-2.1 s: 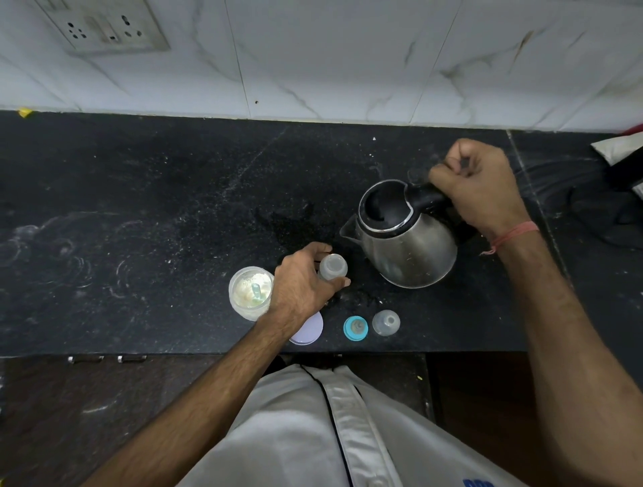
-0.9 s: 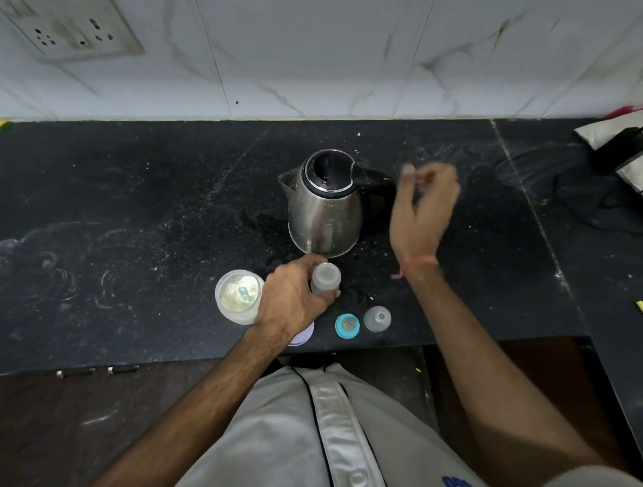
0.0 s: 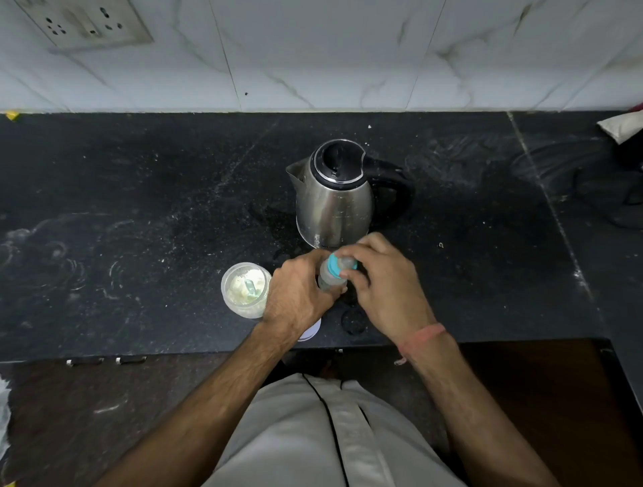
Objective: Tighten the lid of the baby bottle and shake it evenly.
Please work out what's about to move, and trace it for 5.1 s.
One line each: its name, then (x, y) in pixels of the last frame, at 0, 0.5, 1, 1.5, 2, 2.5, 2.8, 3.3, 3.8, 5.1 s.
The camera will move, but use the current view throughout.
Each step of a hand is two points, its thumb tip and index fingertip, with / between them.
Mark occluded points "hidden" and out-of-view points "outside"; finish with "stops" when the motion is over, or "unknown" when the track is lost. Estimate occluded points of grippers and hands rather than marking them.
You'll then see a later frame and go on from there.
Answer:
clear bottle cap: (383, 318) (383, 318) (383, 318) (383, 318) (383, 318) (383, 318) hidden hidden hidden (337, 263)
left hand: (347, 282)/(335, 259) (338, 280)/(334, 257) (339, 279)/(330, 261) (339, 278)/(331, 258) (333, 278)/(330, 260) (337, 280)/(329, 260) (330, 281)/(332, 256) (331, 283)/(333, 255) (330, 283)/(335, 256) (324, 317)/(319, 262)
right hand: (348, 273)/(338, 253) (320, 277)/(340, 255) (330, 284)/(331, 255) (318, 274)/(344, 252) (325, 278)/(337, 253) (334, 287)/(326, 248) (321, 284)/(334, 252) (326, 281)/(341, 253) (326, 287)/(337, 249) (324, 286)/(324, 250)

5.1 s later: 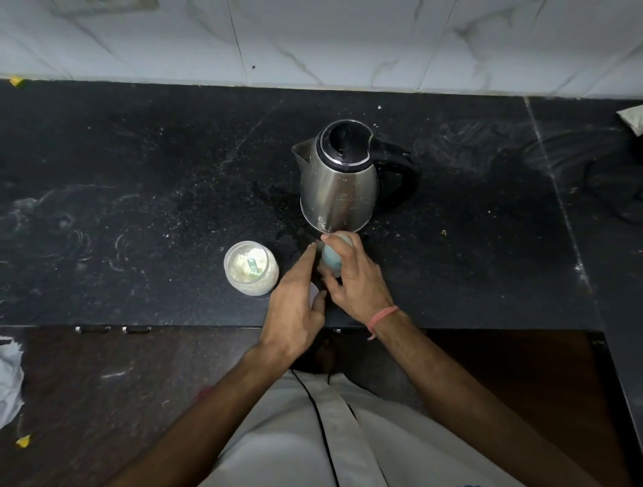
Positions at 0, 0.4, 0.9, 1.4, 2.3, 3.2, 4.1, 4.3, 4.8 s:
patterned baby bottle: (333, 264) (369, 247) (365, 289) (357, 283) (365, 311) (357, 309) (379, 305) (378, 308) (363, 313)
teal screw ring with nipple: (336, 254) (398, 238) (392, 264) (379, 256) (387, 277) (382, 282) (406, 282) (401, 282) (382, 291)
clear bottle cap: (339, 245) (413, 232) (404, 255) (390, 244) (400, 266) (391, 268) (416, 270) (412, 271) (396, 275)
left hand: (324, 297)/(321, 243) (278, 321)/(252, 320) (281, 327)/(209, 278) (282, 324)/(212, 278) (283, 324)/(215, 275) (283, 323)/(213, 276) (284, 325)/(214, 277) (291, 327)/(217, 274) (294, 324)/(220, 272)
right hand: (325, 268)/(327, 232) (362, 237)/(416, 212) (375, 263)/(405, 240) (363, 263)/(384, 231) (387, 285)/(385, 261) (393, 253)/(382, 273) (411, 250)/(403, 272) (412, 245)/(401, 271) (371, 268)/(381, 277)

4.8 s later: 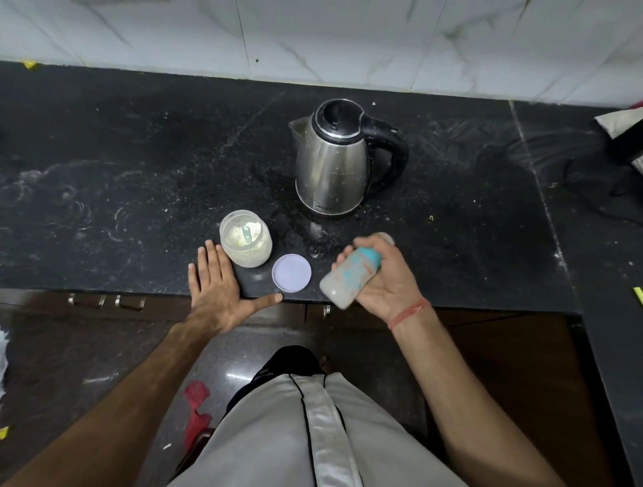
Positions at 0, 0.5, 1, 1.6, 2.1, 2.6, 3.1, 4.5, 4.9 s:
patterned baby bottle: (350, 279) (350, 277) (351, 270) (344, 275) (344, 277) (353, 267) (356, 261) (355, 280) (365, 263)
teal screw ring with nipple: (369, 258) (367, 254) (377, 250) (366, 257) (362, 251) (375, 249) (380, 243) (370, 257) (384, 244)
clear bottle cap: (382, 242) (377, 243) (391, 241) (380, 248) (373, 240) (389, 240) (394, 234) (381, 245) (397, 233)
right hand: (359, 237)/(367, 244) (355, 239)/(356, 239) (359, 245)/(365, 238) (360, 251)/(354, 249) (364, 244)/(354, 243) (366, 241)/(361, 241) (371, 236)/(363, 236) (363, 249)/(358, 252) (378, 234)/(367, 238)

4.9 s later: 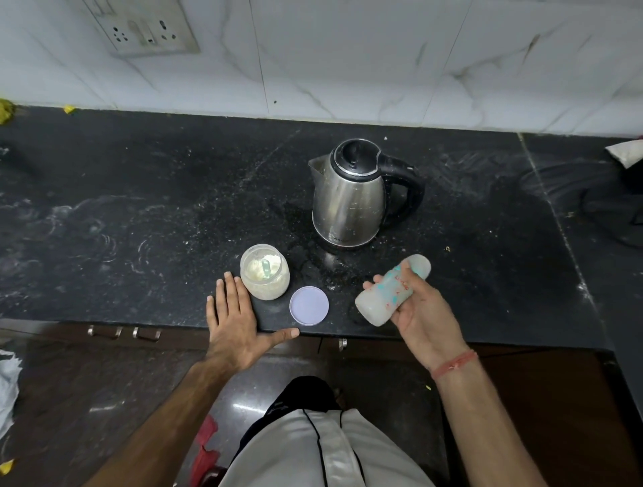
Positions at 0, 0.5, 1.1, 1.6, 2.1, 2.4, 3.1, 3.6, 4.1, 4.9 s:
patterned baby bottle: (385, 297) (390, 301) (403, 293) (395, 293) (410, 280) (403, 283) (384, 302) (374, 316) (383, 323) (396, 311)
teal screw ring with nipple: (404, 278) (406, 278) (425, 278) (415, 270) (434, 261) (429, 271) (409, 284) (394, 290) (403, 297) (422, 289)
clear bottle cap: (417, 267) (418, 267) (441, 270) (426, 260) (447, 255) (444, 266) (422, 274) (406, 280) (413, 285) (432, 279)
right hand: (398, 269)/(386, 271) (403, 271)/(387, 272) (413, 269)/(411, 266) (408, 267)/(395, 265) (428, 255)/(412, 253) (426, 261)/(410, 258) (398, 281)/(393, 269) (390, 288)/(385, 280) (422, 269)/(398, 284) (425, 261)/(404, 279)

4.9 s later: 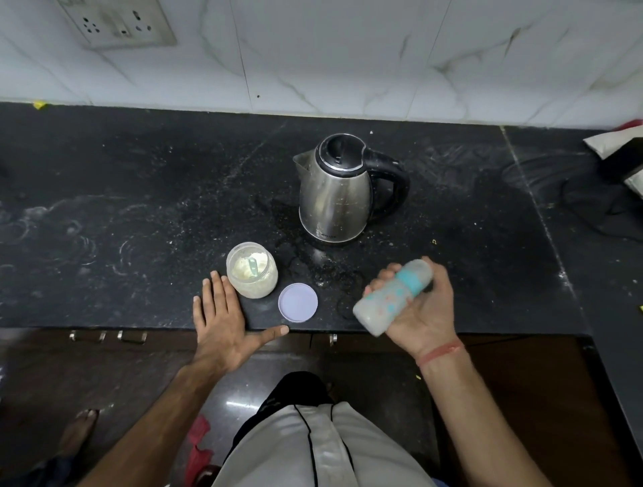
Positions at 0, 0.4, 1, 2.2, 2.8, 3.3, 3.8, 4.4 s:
patterned baby bottle: (384, 305) (375, 319) (383, 310) (372, 303) (375, 299) (373, 295) (381, 305) (370, 312)
teal screw ring with nipple: (409, 282) (395, 292) (413, 293) (395, 283) (400, 284) (397, 282) (398, 284) (387, 289)
clear bottle cap: (419, 272) (405, 280) (425, 287) (406, 273) (413, 276) (409, 277) (409, 274) (396, 280)
right hand: (411, 255)/(391, 273) (410, 262)/(390, 282) (413, 267)/(394, 281) (381, 273)/(381, 268) (390, 276)/(386, 271) (389, 273)/(383, 271) (392, 277)/(381, 277) (385, 278)/(375, 279)

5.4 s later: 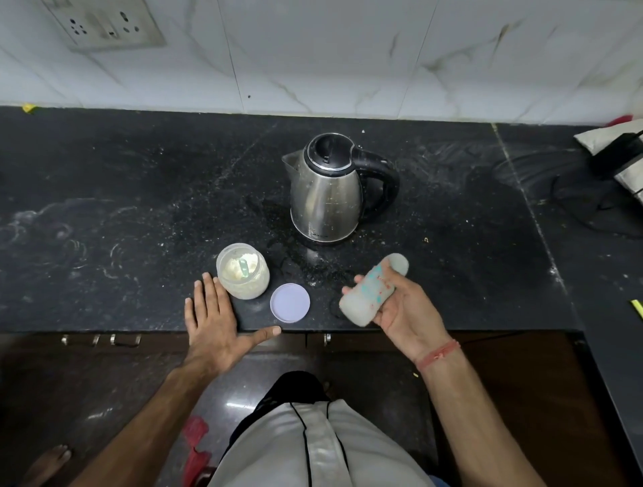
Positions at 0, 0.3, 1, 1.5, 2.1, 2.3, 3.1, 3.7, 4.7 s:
patterned baby bottle: (368, 296) (365, 292) (366, 299) (369, 290) (356, 309) (358, 306) (355, 305) (358, 310) (368, 308)
teal screw ring with nipple: (385, 275) (383, 271) (383, 277) (388, 270) (360, 278) (362, 275) (366, 276) stops
clear bottle cap: (397, 264) (394, 261) (392, 266) (399, 260) (363, 263) (363, 261) (370, 263) (370, 267) (369, 261)
right hand: (379, 267)/(370, 269) (373, 265)/(364, 269) (372, 271)/(366, 273) (379, 263)/(367, 266) (358, 271)/(347, 272) (358, 268)/(348, 267) (359, 273)/(345, 275) (361, 276)/(346, 279) (361, 279)/(344, 285)

